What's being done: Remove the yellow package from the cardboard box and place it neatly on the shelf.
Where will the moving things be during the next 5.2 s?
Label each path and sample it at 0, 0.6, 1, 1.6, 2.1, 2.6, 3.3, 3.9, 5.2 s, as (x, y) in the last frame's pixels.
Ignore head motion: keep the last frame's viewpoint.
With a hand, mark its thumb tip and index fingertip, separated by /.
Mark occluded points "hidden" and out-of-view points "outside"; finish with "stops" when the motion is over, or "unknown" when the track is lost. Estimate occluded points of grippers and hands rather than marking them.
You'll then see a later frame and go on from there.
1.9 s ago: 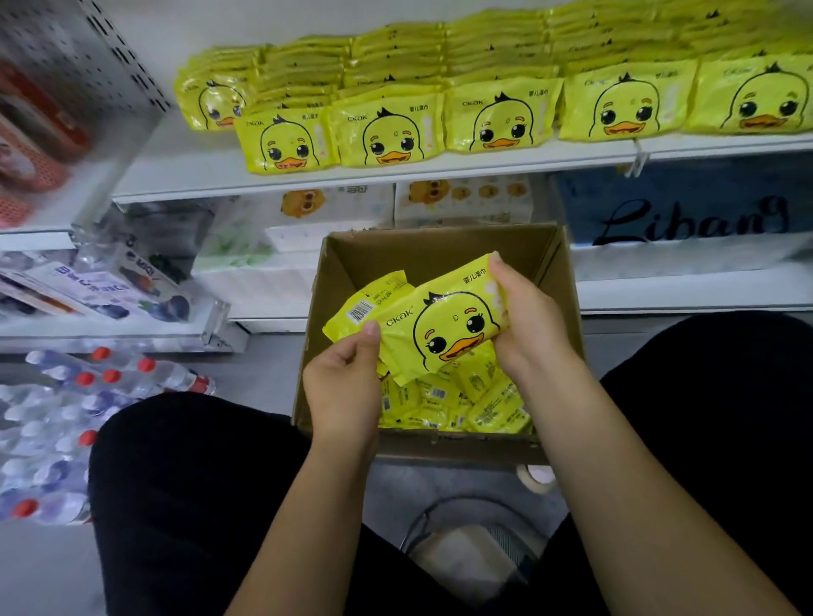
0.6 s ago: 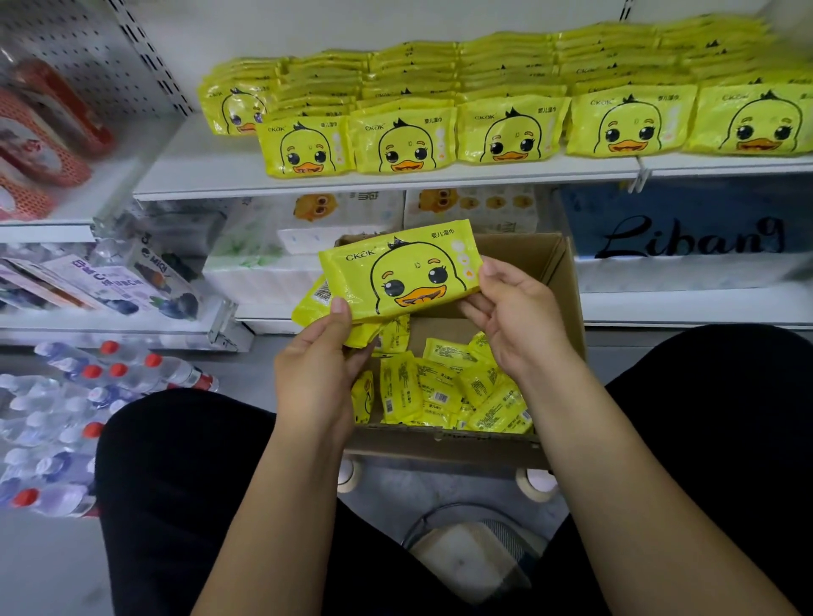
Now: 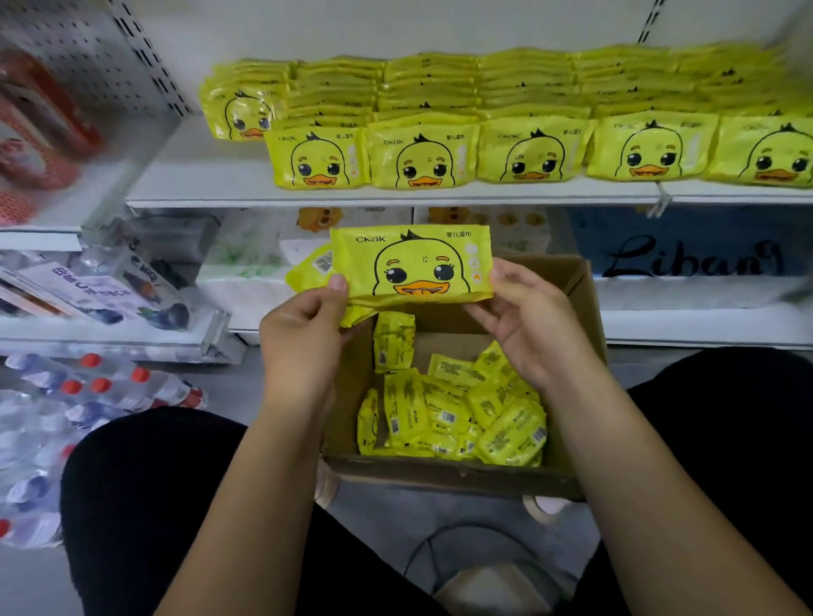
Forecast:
yellow duck wipes pack: (412, 264) (296, 215) (212, 111) (243, 125) (236, 121) stops
yellow duck wipes pack: (323, 279) (198, 205) (115, 187) (128, 176) (147, 166) (251, 181) (301, 212) (310, 208) (324, 178)
left hand: (336, 277)/(355, 306) (222, 192)/(227, 214) (141, 190)/(129, 188) (154, 182)/(142, 178) (163, 173)/(157, 171) (216, 195)/(242, 192) (263, 185)/(288, 193) (265, 180)/(287, 185) (291, 203)/(309, 205)
right hand: (491, 278)/(480, 264) (297, 218)/(307, 211) (219, 117)/(225, 111) (252, 124)/(251, 96) (208, 87)/(216, 94) (300, 196)/(312, 175) (385, 176)/(370, 203) (390, 154)/(395, 202) (410, 180)/(401, 196)

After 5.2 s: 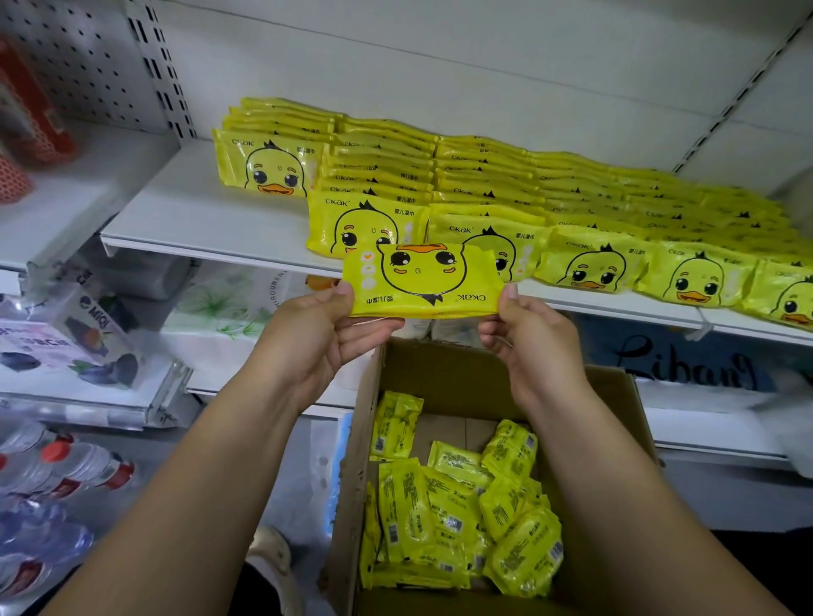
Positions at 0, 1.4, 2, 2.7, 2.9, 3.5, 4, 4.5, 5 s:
yellow duck wipes pack: (423, 281) (382, 312) (266, 189) (265, 178) (259, 177) (269, 183) stops
left hand: (356, 292)/(370, 292) (345, 321)/(346, 316) (185, 239)/(181, 232) (228, 240)/(218, 234) (229, 234)/(224, 231) (375, 293)/(367, 284) (409, 415)/(372, 396) (391, 420)/(364, 412) (394, 412)/(365, 414)
right hand: (504, 288)/(492, 305) (412, 313)/(437, 242) (273, 199)/(309, 188) (276, 175)/(274, 143) (272, 169)/(277, 138) (459, 289)/(456, 261) (529, 452)/(530, 450) (502, 438)/(521, 452) (500, 442)/(515, 450)

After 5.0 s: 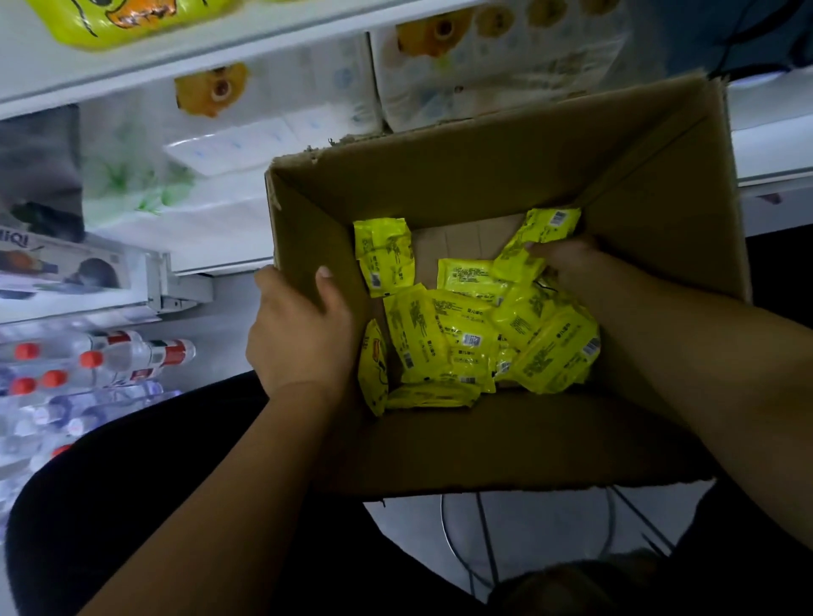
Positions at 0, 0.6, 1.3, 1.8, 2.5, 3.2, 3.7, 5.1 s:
yellow duck wipes pack: (533, 244) (544, 359) (530, 321) (560, 392) (620, 589) (608, 513) (614, 462) (317, 336)
yellow duck wipes pack: (556, 348) (578, 371) (557, 350) (422, 391) (496, 529) (369, 515) (502, 580) (306, 412)
left hand: (319, 269)/(289, 280) (320, 272)/(284, 281) (349, 282)/(257, 257) (532, 476)/(489, 365) outside/(580, 572) outside/(442, 554) outside/(515, 570) (181, 379)/(240, 352)
right hand: (519, 244)/(544, 246) (550, 353)/(549, 326) (539, 337)/(543, 316) (632, 478)/(556, 400) (811, 527)/(754, 511) outside/(806, 424) outside/(726, 374) (455, 427)/(441, 320)

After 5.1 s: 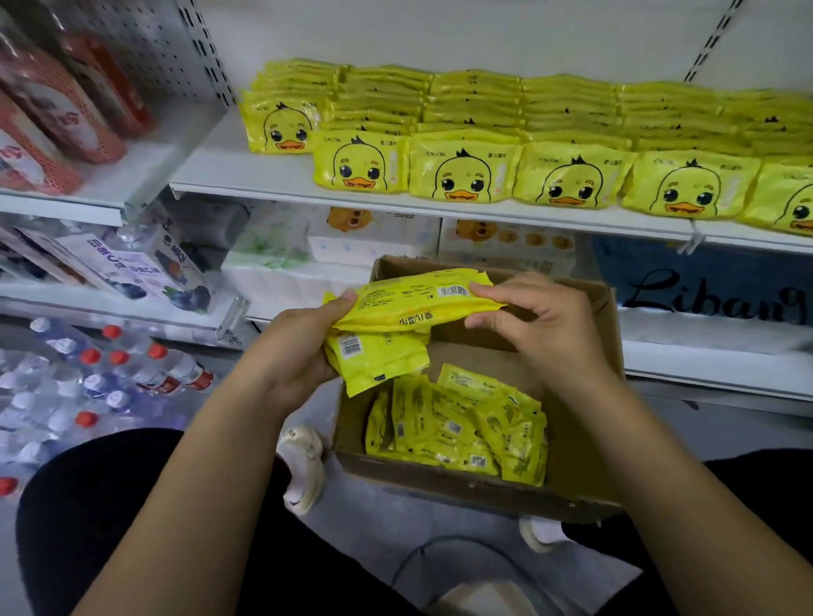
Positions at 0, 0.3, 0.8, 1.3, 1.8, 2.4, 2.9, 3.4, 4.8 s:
yellow duck wipes pack: (413, 300) (356, 256) (303, 188) (262, 175) (234, 117) (264, 136) stops
yellow duck wipes pack: (379, 352) (319, 309) (234, 177) (185, 151) (171, 225) (199, 194) (280, 186) (355, 196) (361, 151)
left hand: (354, 297)/(369, 305) (294, 249)/(306, 284) (241, 164)/(264, 198) (196, 146)/(220, 178) (184, 210)/(173, 201) (201, 183)/(180, 176) (250, 166)/(262, 186) (295, 185)/(315, 201) (303, 183)/(321, 187)
right hand: (468, 318)/(471, 284) (389, 235)/(397, 240) (316, 121)/(357, 168) (259, 145)/(269, 144) (235, 111)/(263, 96) (259, 122)/(265, 96) (289, 190)/(280, 167) (382, 140)/(380, 160) (411, 147)/(405, 156)

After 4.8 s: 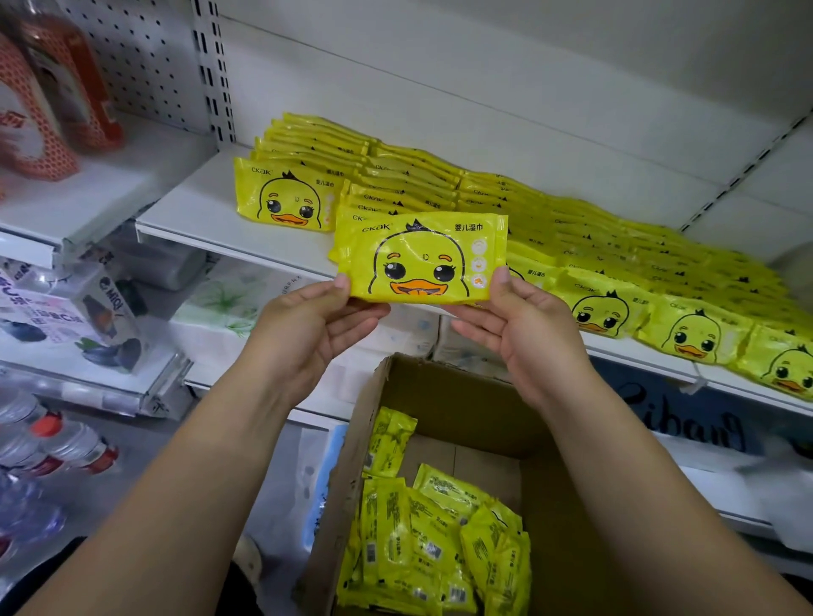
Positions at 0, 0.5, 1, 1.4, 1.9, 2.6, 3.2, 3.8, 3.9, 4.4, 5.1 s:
yellow duck wipes pack: (424, 258) (391, 243) (337, 256) (265, 192) (273, 207) (281, 211) stops
yellow duck wipes pack: (386, 528) (386, 528) (386, 528) (386, 528) (386, 528) (386, 528) (386, 528) (386, 528) (386, 528) (408, 524) (368, 532)
yellow duck wipes pack: hidden hidden hidden hidden hidden hidden hidden hidden hidden (397, 502) (366, 534)
left hand: (347, 279)/(364, 285) (302, 255)/(318, 255) (258, 245)/(276, 255) (188, 251)/(198, 262) (263, 251)/(258, 253) (343, 305)/(335, 291) (414, 459)/(363, 411) (394, 452)/(362, 414) stops
right hand: (492, 271)/(473, 273) (455, 277)/(443, 279) (332, 265)/(340, 232) (270, 193)/(291, 185) (277, 203)/(284, 173) (398, 288)/(397, 263) (486, 523)/(488, 502) (463, 533)/(469, 527) (456, 534)/(458, 523) (420, 505)/(429, 501) (371, 491)/(384, 483)

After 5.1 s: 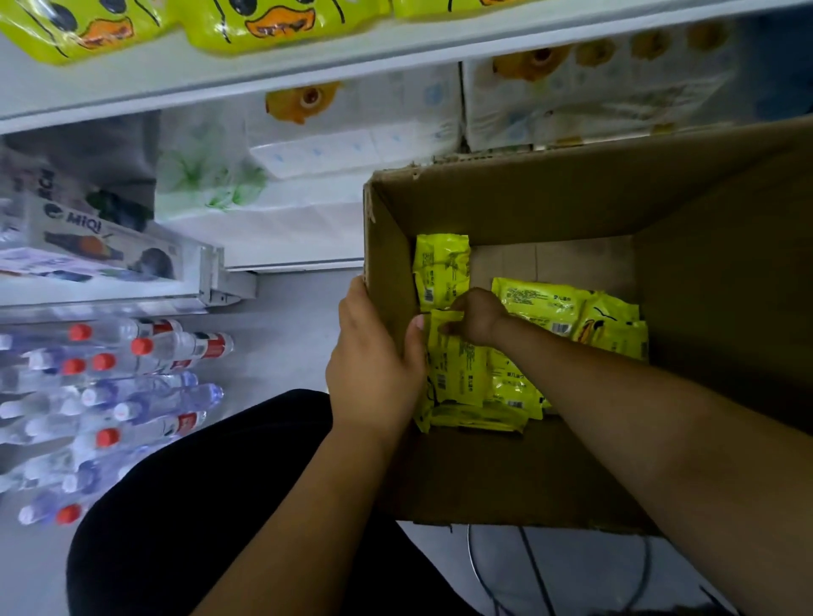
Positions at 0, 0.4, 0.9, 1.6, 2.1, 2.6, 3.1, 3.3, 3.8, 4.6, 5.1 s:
yellow duck wipes pack: (452, 356) (498, 314) (597, 379) (651, 448) (611, 368) (585, 427) (579, 428) (597, 398) (497, 355) (368, 323) (279, 131)
yellow duck wipes pack: (442, 368) (512, 353) (628, 502) outside (550, 600) (514, 592) (464, 602) outside (444, 602) (107, 449) (145, 281)
left hand: (419, 314)/(364, 273) (422, 310)/(364, 275) (660, 532)/(582, 352) outside/(708, 518) (509, 547)/(510, 441) (488, 531)/(537, 523) (453, 567)/(464, 574) (536, 574)/(537, 529) (390, 531)/(432, 509) (133, 366)/(200, 425) (195, 244)/(206, 234)
right hand: (437, 327)/(453, 312) (509, 310)/(525, 310) (657, 400)/(586, 362) (802, 408)/(802, 395) (775, 363)/(764, 352) outside/(741, 412) outside/(799, 400) outside/(761, 337) (699, 427)/(688, 365) (329, 384)/(333, 303) (241, 181)/(269, 105)

